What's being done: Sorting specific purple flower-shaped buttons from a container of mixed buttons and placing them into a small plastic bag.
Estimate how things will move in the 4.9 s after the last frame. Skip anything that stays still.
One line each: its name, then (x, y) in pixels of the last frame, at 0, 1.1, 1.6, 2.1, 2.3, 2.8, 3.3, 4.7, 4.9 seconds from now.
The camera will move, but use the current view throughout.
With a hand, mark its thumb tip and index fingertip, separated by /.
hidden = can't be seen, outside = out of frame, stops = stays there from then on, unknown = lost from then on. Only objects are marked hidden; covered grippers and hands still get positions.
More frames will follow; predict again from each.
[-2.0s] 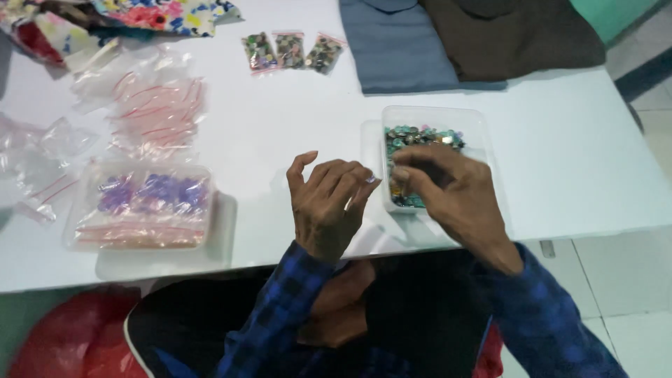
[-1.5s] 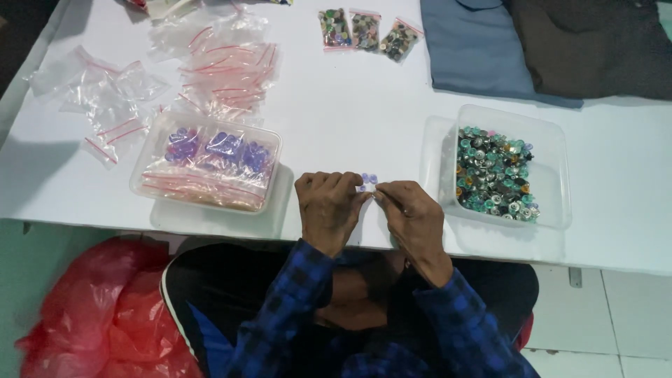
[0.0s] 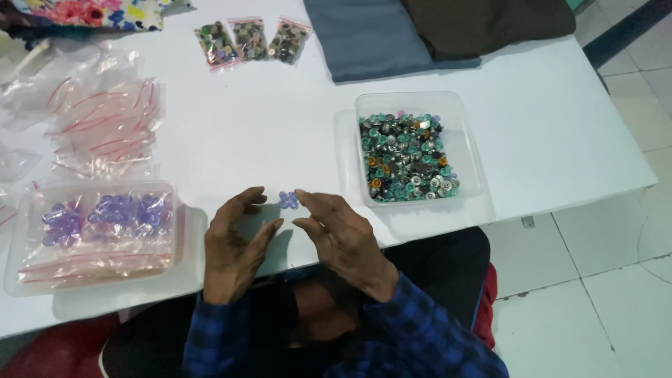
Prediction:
left hand: (280, 221)/(259, 189) (383, 148)/(410, 126) (382, 143)/(400, 130) (377, 135)/(392, 124) (373, 142)/(392, 121) (400, 145)/(396, 136) (393, 140)/(396, 132) stops
right hand: (298, 219)/(299, 193) (444, 122)/(419, 128) (424, 146)/(411, 134) (396, 149)/(393, 138) (402, 143)/(392, 139) (408, 137)/(396, 129) (415, 151)/(396, 143) (435, 125)/(421, 120) (427, 121)/(416, 119)

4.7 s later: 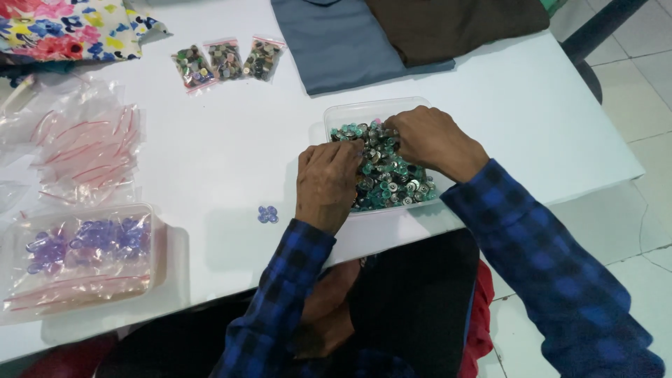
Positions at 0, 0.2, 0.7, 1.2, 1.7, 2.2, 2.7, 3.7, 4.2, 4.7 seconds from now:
small purple button: hidden hidden hidden hidden hidden (370, 150) (268, 240) (262, 234) hidden hidden
left hand: (360, 157)/(363, 147) (359, 158)/(363, 148) (359, 158)/(361, 148) (357, 158)/(361, 149) (359, 159)/(361, 149) (365, 156)/(364, 151) (240, 243)/(235, 236) (246, 239)/(241, 232) (253, 242)/(249, 227) (259, 247)/(257, 232)
right hand: (404, 137)/(391, 132) (397, 134)/(387, 131) (409, 123)/(397, 121) (411, 150)/(404, 150) (409, 134)/(403, 134) (375, 151)/(368, 139) (270, 241)/(266, 238) (263, 239)/(264, 217) (264, 239)/(263, 218) (267, 245)/(265, 219)

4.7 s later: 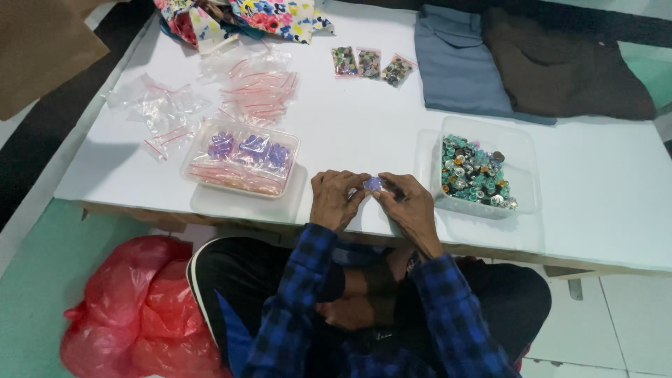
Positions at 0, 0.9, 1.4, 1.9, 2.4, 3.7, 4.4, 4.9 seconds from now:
left hand: (368, 192)/(371, 180) (366, 191)/(370, 182) (368, 189)/(367, 186) (369, 189)/(368, 180) (457, 169)/(462, 157) (476, 150)/(489, 139) (472, 150)/(491, 133) (487, 156)/(492, 137)
right hand: (375, 192)/(380, 173) (379, 194)/(385, 177) (378, 190)/(383, 174) (379, 189)/(389, 169) (507, 159)/(506, 150) (497, 159)/(488, 150) (517, 148)/(505, 145) (503, 142)/(496, 143)

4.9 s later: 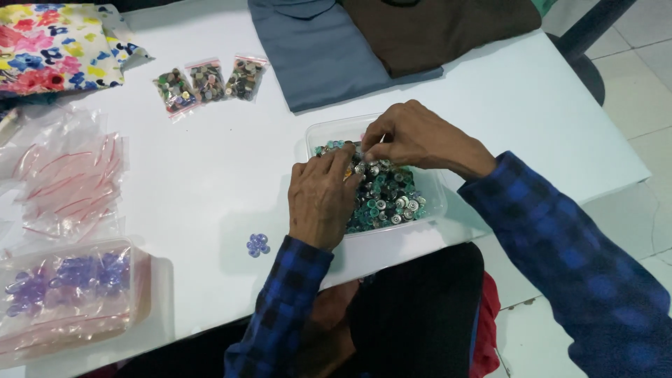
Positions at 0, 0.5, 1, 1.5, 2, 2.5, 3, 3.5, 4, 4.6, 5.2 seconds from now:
small purple button: hidden hidden hidden hidden (317, 227) (246, 271) (248, 269) (246, 263) hidden hidden hidden
left hand: (358, 173)/(354, 148) (358, 171)/(358, 173) (353, 171)/(350, 175) (355, 174)/(359, 164) (286, 231)/(287, 230) (244, 271)/(237, 268) (241, 274)/(231, 274) (240, 269)/(227, 264) (247, 275)/(228, 257) (365, 188)/(368, 181) (352, 181)/(369, 170)
right hand: (368, 151)/(362, 152) (365, 164)/(353, 172) (393, 149)/(396, 154) (371, 150)/(365, 149) (335, 233)/(319, 221) (256, 270)/(246, 271) (253, 271)/(251, 249) (251, 265)/(249, 239) (259, 272)/(254, 239) (427, 187)/(418, 183) (398, 176)/(392, 171)

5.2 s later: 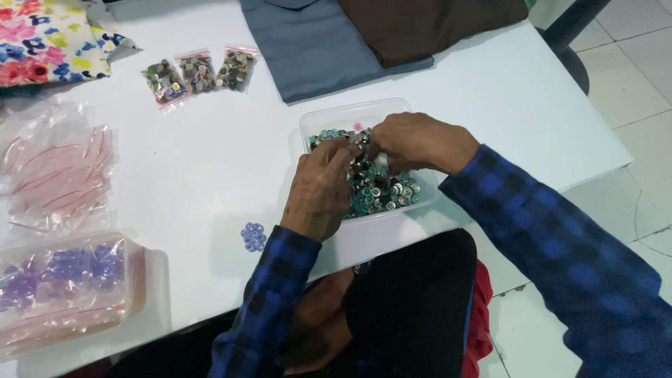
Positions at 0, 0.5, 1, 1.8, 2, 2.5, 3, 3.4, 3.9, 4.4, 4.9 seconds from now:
left hand: (344, 164)/(360, 153) (338, 167)/(358, 150) (337, 168)/(359, 149) (335, 173)/(356, 148) stops
right hand: (389, 160)/(383, 156) (406, 155)/(404, 150) (380, 157)/(378, 157) (403, 143)/(396, 142) (406, 161)/(401, 164) (407, 142)/(402, 144) (409, 134)/(399, 131) (401, 166)/(395, 158) (386, 163)/(380, 160) (383, 164)/(380, 159) (396, 138)/(395, 145)

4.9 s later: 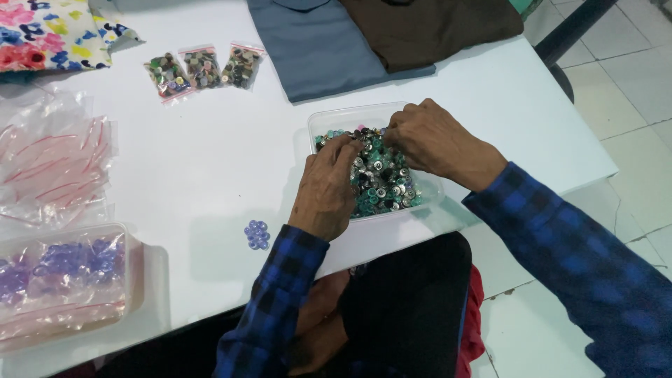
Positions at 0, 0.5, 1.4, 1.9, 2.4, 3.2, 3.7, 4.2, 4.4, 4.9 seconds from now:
left hand: (344, 177)/(363, 147) (342, 178)/(362, 147) (342, 179)/(364, 140) (329, 185)/(350, 145) (324, 185)/(344, 142) (330, 188)/(344, 143) (329, 188)/(342, 139) (329, 183)/(344, 143) (329, 187)/(343, 144) (334, 185)/(347, 144)
right hand: (400, 143)/(399, 149) (399, 151)/(390, 147) (370, 156)/(364, 153) (381, 146)/(371, 144) (392, 146)/(387, 145) (360, 141)/(353, 143) (352, 143)/(346, 147) (370, 138)/(359, 139) (368, 152)/(356, 155) (366, 138)/(361, 140)

